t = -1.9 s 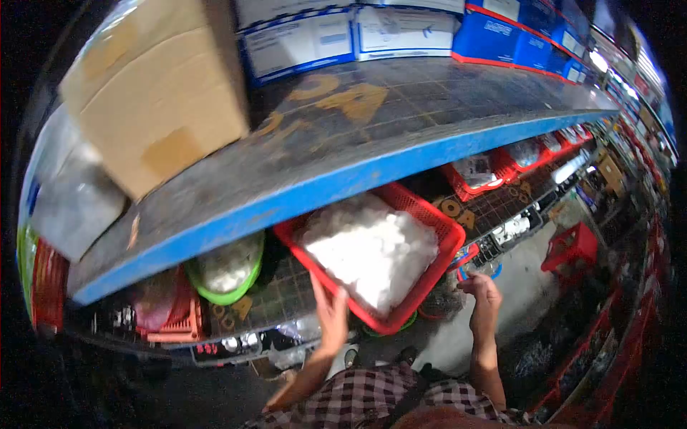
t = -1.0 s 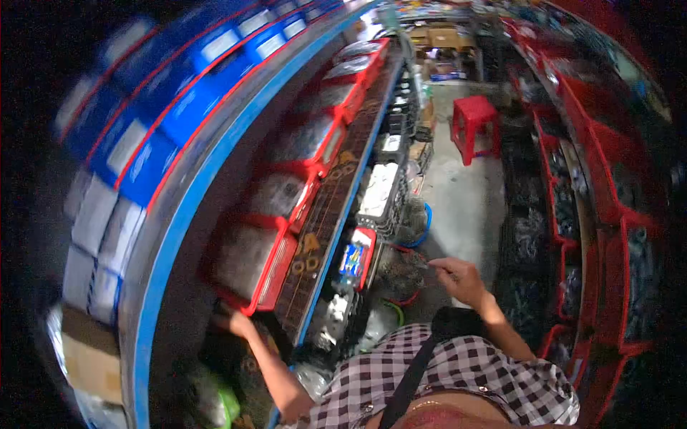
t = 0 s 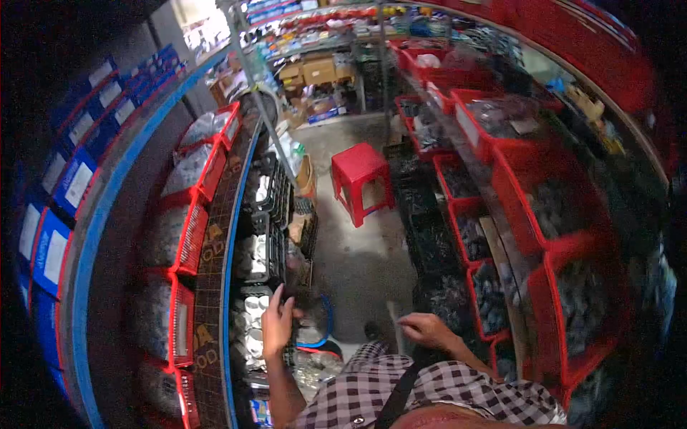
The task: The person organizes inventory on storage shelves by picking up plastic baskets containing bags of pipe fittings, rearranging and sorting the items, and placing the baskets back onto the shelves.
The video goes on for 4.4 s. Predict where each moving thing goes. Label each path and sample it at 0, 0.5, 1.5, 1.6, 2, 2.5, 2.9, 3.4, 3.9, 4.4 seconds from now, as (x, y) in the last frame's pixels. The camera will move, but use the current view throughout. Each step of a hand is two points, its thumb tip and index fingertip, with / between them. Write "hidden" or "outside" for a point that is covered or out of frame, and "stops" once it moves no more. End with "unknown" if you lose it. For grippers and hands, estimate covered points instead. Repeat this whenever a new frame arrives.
red basket with heaped MPE bag of white fittings: (211, 127) (211, 127) (211, 127) (211, 127) (218, 125) (254, 130) (255, 136) (252, 132) (281, 131) (309, 262)
left hand: (291, 302)/(281, 287) (294, 222)/(286, 218) (208, 160)/(202, 160) (208, 161)/(202, 161) (206, 160)/(203, 164) (222, 121)/(211, 128) (214, 123)/(211, 133) (214, 117)/(212, 127) (243, 135)/(247, 147) (359, 363)/(367, 339)
right hand: (406, 329)/(401, 323) (385, 225)/(381, 222) (272, 135)/(268, 132) (248, 121)/(244, 117) (231, 118)/(238, 118) (277, 106)/(281, 104) (287, 105)/(290, 107) (283, 108)/(283, 114) (299, 93)/(298, 96) (251, 185)/(258, 179)

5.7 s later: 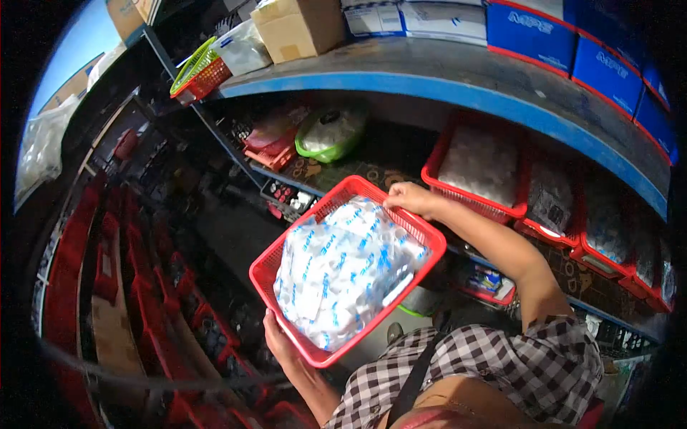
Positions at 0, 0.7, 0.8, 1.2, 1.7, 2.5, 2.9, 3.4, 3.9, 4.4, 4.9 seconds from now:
red basket with plain clear bag of white fittings: (478, 166) (471, 166) (473, 168) (464, 220) (466, 233) (437, 296) (538, 349) (567, 426) hidden hidden hidden
red basket with heaped MPE bag of white fittings: (346, 268) (366, 166) (379, 155) (388, 151) stops
left hand: (265, 313)/(277, 303) (328, 189)/(335, 190) (348, 179)/(354, 186) (384, 223)/(399, 234) (400, 253)/(416, 258) (418, 343)/(407, 304) (491, 359)/(496, 335) (595, 376)/(587, 384) unknown
right hand: (384, 204)/(391, 205) (447, 194)/(457, 186) (444, 194)/(455, 185) (426, 275)/(438, 266) (515, 244)/(525, 230) (508, 274)/(508, 271) (578, 384)/(585, 369) unknown

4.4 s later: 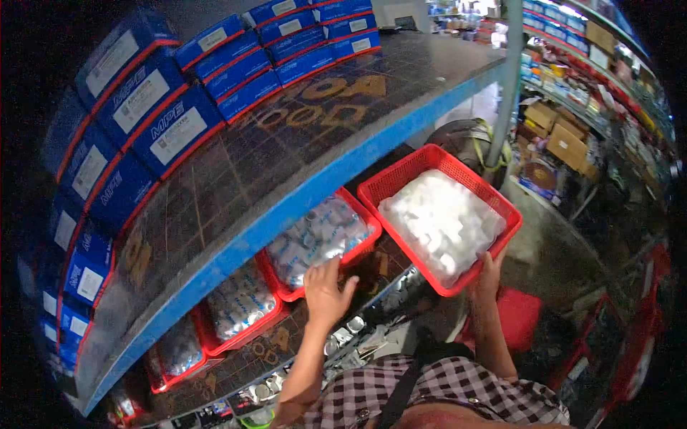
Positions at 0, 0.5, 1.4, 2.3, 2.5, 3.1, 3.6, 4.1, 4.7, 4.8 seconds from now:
red basket with plain clear bag of white fittings: (440, 219) (415, 189) (405, 187) (392, 169) (392, 169) (392, 169) (392, 169) (392, 169) (397, 171) (397, 171)
red basket with MPE bag and loose white couplings: (317, 236) (317, 236) (329, 242) (348, 342) (345, 343) (382, 328) (368, 294) (340, 253) (317, 230) (318, 231)
left hand: (354, 279)/(338, 256) (354, 261)/(342, 250) (351, 260)/(341, 252) (379, 408)/(364, 401) (359, 409)/(303, 407) (323, 395)/(302, 351) (388, 355)/(345, 333) (335, 311)/(333, 304) (314, 285)/(305, 279) (315, 286)/(304, 280)
right hand: (481, 252)/(500, 232) (430, 201)/(450, 189) (417, 191)/(440, 179) (343, 252)/(336, 236) (341, 261)/(341, 249) (464, 276)/(459, 273) (450, 299)/(450, 294) (427, 222)/(428, 216) (414, 214)/(414, 203) (408, 220)/(413, 210)

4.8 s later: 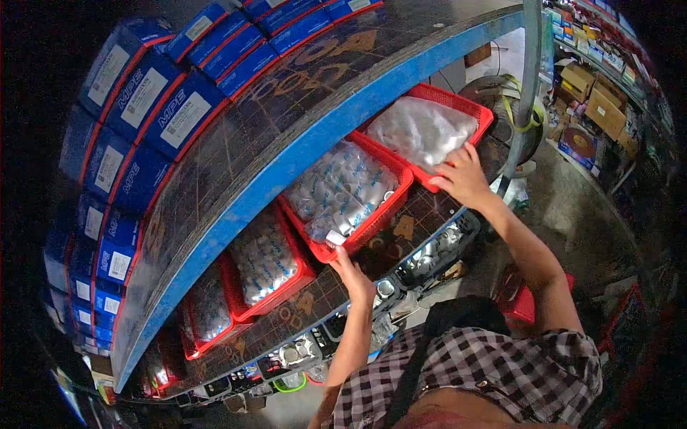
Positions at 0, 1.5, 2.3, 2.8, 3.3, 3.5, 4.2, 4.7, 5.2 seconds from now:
red basket with plain clear bag of white fittings: (423, 130) (429, 151) (370, 179) stops
red basket with MPE bag and loose white couplings: (342, 194) (299, 235) stops
red basket with flat MPE bag of small white fittings: (264, 258) (264, 258) (279, 372) (249, 413) (200, 402) (190, 398) (191, 393) (176, 376) (172, 350)
left hand: (336, 252)/(328, 245) (325, 254)/(354, 252) (270, 419)/(280, 419) outside outside (177, 421)/(181, 421) (170, 371)/(170, 367) (146, 380)/(145, 376) (177, 412)/(178, 409)
right hand: (434, 182)/(439, 171) (403, 174)/(402, 170) (287, 321)/(282, 301) (243, 389)/(249, 385) (199, 381)/(203, 381) (192, 384)/(195, 384) (201, 423)/(206, 426) (185, 405)/(186, 406) (175, 376)/(180, 377)

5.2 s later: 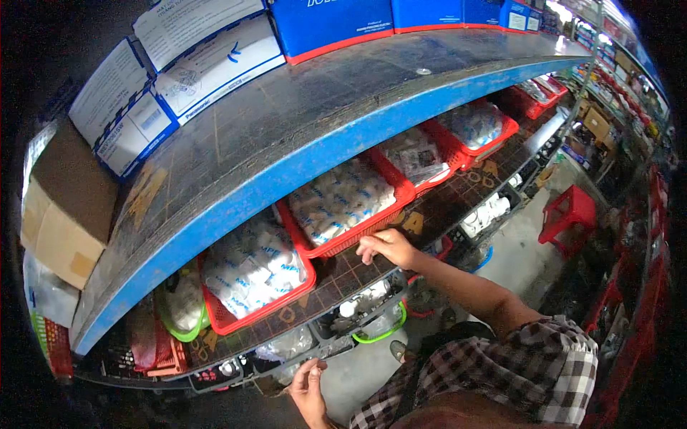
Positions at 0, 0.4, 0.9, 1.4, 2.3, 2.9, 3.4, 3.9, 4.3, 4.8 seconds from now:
red basket with plain clear bag of white fittings: (552, 86) (552, 86) (552, 86) (552, 86) (552, 86) (552, 86) (552, 86) (559, 88) (563, 93) (577, 118)
red basket with two MPE bags of white fittings: (474, 124) (474, 124) (483, 121) (491, 134) (504, 149) (514, 142) (487, 158) (481, 140) (511, 103) (511, 103)
left hand: (314, 369)/(315, 361) (349, 323)/(347, 315) (530, 160)/(523, 148) (535, 161)/(526, 161) (525, 180)/(515, 180) (488, 123)/(485, 127) (478, 142)/(473, 143) (477, 111)/(472, 104) (555, 83)/(552, 83) (562, 93)/(556, 92)
right hand: (364, 241)/(360, 251) (448, 273)/(454, 273) (540, 276)/(540, 282) (582, 283)/(580, 291) (557, 122)/(553, 118) (557, 133)/(552, 132) (565, 134)/(567, 137) (564, 96)/(563, 98) (573, 107)/(572, 107) (597, 137)/(596, 137)

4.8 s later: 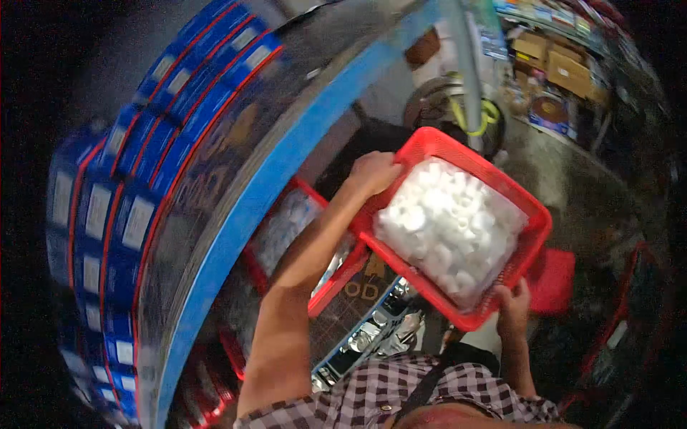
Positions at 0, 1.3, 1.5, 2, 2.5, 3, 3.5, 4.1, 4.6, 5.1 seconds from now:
red basket with plain clear bag of white fittings: (451, 225) (249, 424) (239, 413) (223, 361) (221, 356) stops
red basket with two MPE bags of white fittings: (245, 332) (245, 332) (245, 332) (244, 329) (273, 373) (298, 351) (347, 357) (403, 268) (423, 222) (400, 195)
left hand: (401, 168)/(390, 167) outside outside (224, 396)/(229, 392) (218, 371)/(218, 359) (244, 314)/(240, 307) (268, 370)/(276, 374) (365, 349)/(383, 354) (438, 284)/(469, 278) (378, 292)/(398, 283)
right hand: (501, 285)/(503, 277) (209, 388)/(204, 382) (214, 390)/(210, 381) (256, 361)/(256, 354) (304, 399)/(305, 399) (315, 404)/(318, 395) (398, 347)/(394, 346) (415, 182)/(416, 172) (474, 263)/(463, 245) (455, 238)/(458, 216)

